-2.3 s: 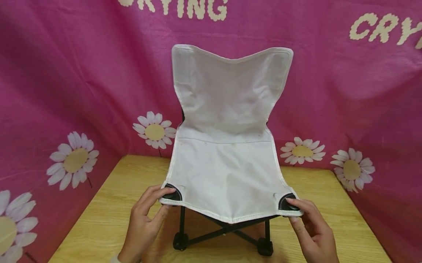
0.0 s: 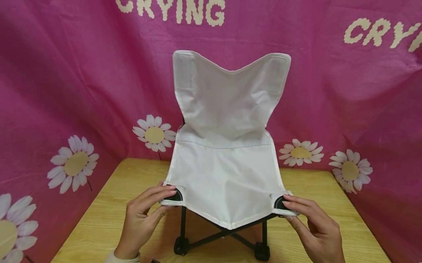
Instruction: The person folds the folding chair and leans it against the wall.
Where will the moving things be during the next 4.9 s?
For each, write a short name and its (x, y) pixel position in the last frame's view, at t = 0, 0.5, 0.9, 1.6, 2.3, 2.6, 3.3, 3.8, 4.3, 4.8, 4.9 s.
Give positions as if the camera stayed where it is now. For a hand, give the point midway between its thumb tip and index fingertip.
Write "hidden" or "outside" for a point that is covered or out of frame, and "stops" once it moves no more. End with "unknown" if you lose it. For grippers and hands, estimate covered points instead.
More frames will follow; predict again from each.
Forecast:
left hand: (178, 195) (180, 195) (181, 195) (182, 193) (182, 192) (184, 192) (185, 191) (186, 190) stops
right hand: (285, 206) (285, 206) (283, 206) (281, 206) (280, 206) (281, 205) (278, 203) (278, 201) (278, 200) (276, 199) (275, 198)

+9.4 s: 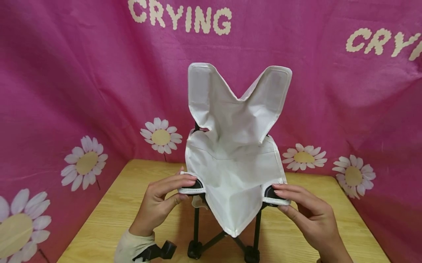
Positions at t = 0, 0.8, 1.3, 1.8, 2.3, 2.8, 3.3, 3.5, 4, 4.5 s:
left hand: (194, 186) (197, 186) (197, 185) (198, 186) (200, 185) (201, 185) (202, 183) (202, 182) (204, 182) (205, 180)
right hand: (280, 198) (278, 196) (276, 195) (274, 195) (274, 193) (274, 193) (271, 192) (269, 192) (269, 191) (268, 188)

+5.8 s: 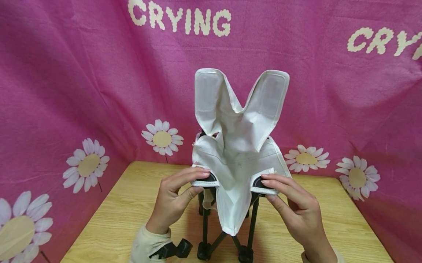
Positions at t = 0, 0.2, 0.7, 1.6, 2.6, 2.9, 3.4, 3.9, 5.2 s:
left hand: (209, 180) (209, 180) (211, 180) (215, 179) (217, 178) (218, 177) (221, 177) (221, 176) (225, 176)

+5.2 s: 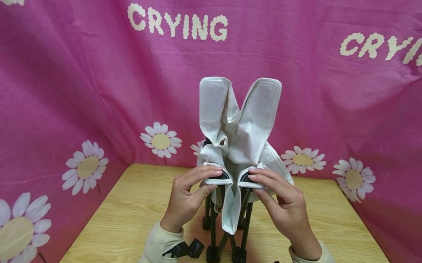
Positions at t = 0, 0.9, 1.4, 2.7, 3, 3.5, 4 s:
right hand: (253, 181) (251, 181) (252, 181) (248, 174) stops

